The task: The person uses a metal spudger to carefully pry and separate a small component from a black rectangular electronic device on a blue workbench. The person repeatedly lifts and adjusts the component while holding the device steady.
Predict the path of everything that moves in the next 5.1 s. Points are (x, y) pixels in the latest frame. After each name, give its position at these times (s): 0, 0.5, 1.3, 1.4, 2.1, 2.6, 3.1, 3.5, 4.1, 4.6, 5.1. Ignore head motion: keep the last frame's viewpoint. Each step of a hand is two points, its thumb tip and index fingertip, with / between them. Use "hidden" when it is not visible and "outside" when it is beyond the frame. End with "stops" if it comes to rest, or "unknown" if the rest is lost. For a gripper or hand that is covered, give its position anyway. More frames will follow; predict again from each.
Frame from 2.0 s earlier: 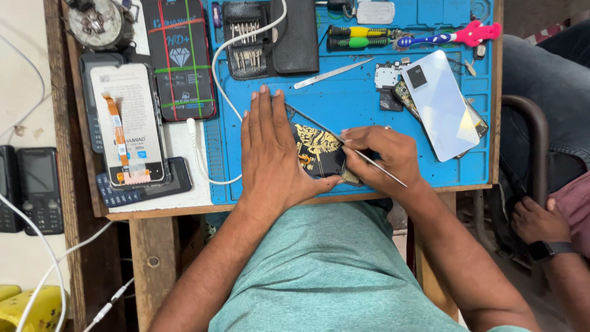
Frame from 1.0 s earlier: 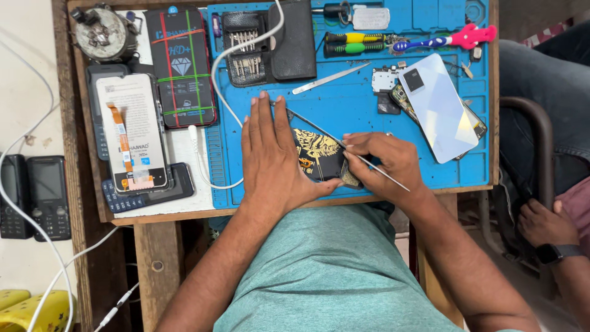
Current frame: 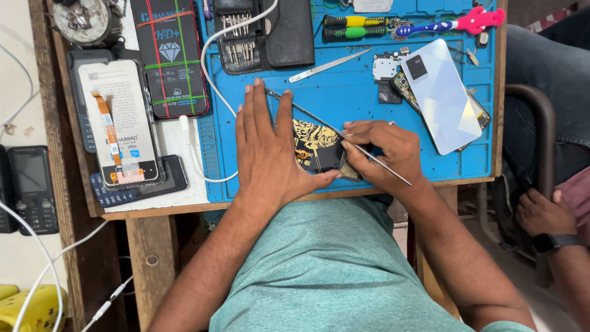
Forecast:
metal tweezers (prying tool): (377, 161) (385, 163) (367, 154) (375, 156) (384, 157) (360, 145) (366, 147) (387, 162) (390, 162) (391, 153) (383, 157)
right hand: (344, 143)/(351, 139) (349, 146)/(356, 141) (337, 139)/(341, 133) (340, 139)/(345, 134) (347, 141)/(354, 138) (329, 131)/(334, 126) (333, 132)/(338, 128) (351, 145)/(357, 142) (353, 144)/(360, 141) (350, 143)/(355, 135) (346, 140)/(350, 134)

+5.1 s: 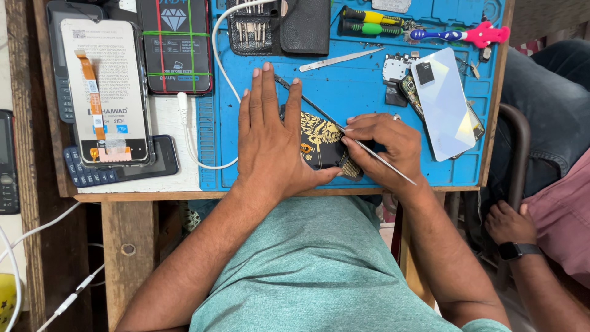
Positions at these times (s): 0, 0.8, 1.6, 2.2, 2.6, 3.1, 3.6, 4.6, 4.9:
metal tweezers (prying tool): (380, 159) (381, 157) (371, 143) (389, 154) (393, 152) (412, 155) (425, 145) (374, 147) (360, 120)
left hand: (338, 170)/(292, 80) (339, 169)/(294, 81) (339, 171)/(294, 80) (337, 171)/(293, 81) (332, 160)/(298, 71) (174, 87)/(162, 65) (218, 108)/(220, 98) (283, 166)/(299, 110) (280, 162)/(297, 104)
right hand: (345, 138)/(350, 133) (346, 136)/(353, 132) (332, 126)/(339, 123) (350, 134)/(354, 125) (359, 129)/(363, 120) (372, 138)/(374, 129) (379, 144)/(378, 143) (364, 169)/(389, 172) (356, 141)/(374, 142)

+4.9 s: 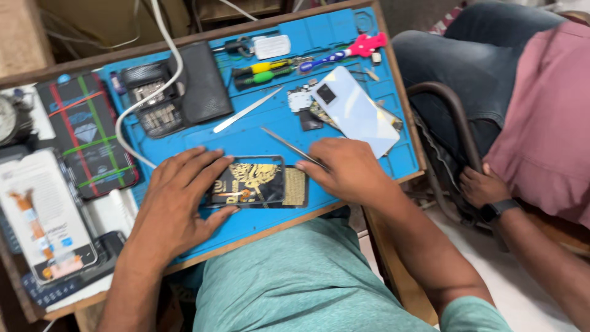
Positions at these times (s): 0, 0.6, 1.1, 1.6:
metal tweezers (prying tool): (295, 149) (271, 126) stops
black phone frame: (235, 182) (252, 188) stops
small metal blade: (372, 75) (372, 75) (368, 74) (390, 82)
left hand: (234, 213)/(228, 158) (245, 222)/(235, 172) (250, 220)/(236, 172) (250, 219)/(234, 170)
right hand: (299, 168)/(318, 163) (329, 100)/(332, 95) (373, 80)/(377, 77) (391, 82)/(390, 81)

